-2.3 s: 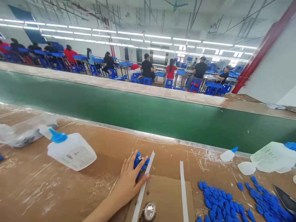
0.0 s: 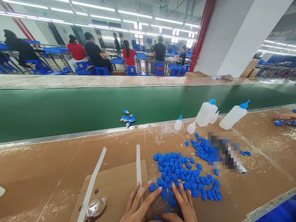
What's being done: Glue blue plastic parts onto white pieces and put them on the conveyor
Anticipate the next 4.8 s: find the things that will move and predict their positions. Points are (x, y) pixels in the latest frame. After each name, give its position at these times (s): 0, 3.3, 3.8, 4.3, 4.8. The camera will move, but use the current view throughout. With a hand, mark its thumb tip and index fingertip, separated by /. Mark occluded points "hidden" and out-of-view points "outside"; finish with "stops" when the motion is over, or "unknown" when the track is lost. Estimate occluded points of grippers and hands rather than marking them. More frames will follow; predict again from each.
small bunch of blue plastic parts: (166, 197) (164, 215) (164, 215) (164, 215) (166, 219)
left hand: (154, 216)/(157, 197) (146, 174)/(154, 179) (148, 174)/(156, 179) (151, 180)/(160, 182) (156, 201)/(169, 191)

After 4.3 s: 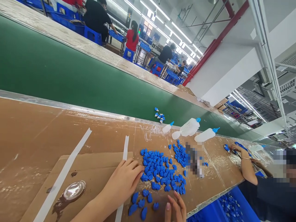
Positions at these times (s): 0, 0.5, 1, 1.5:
small bunch of blue plastic parts: (142, 203) (143, 204) (144, 195) (142, 190)
left hand: (139, 171)/(145, 173) (138, 189)/(149, 182) (141, 183)/(152, 173) (138, 165)/(149, 161)

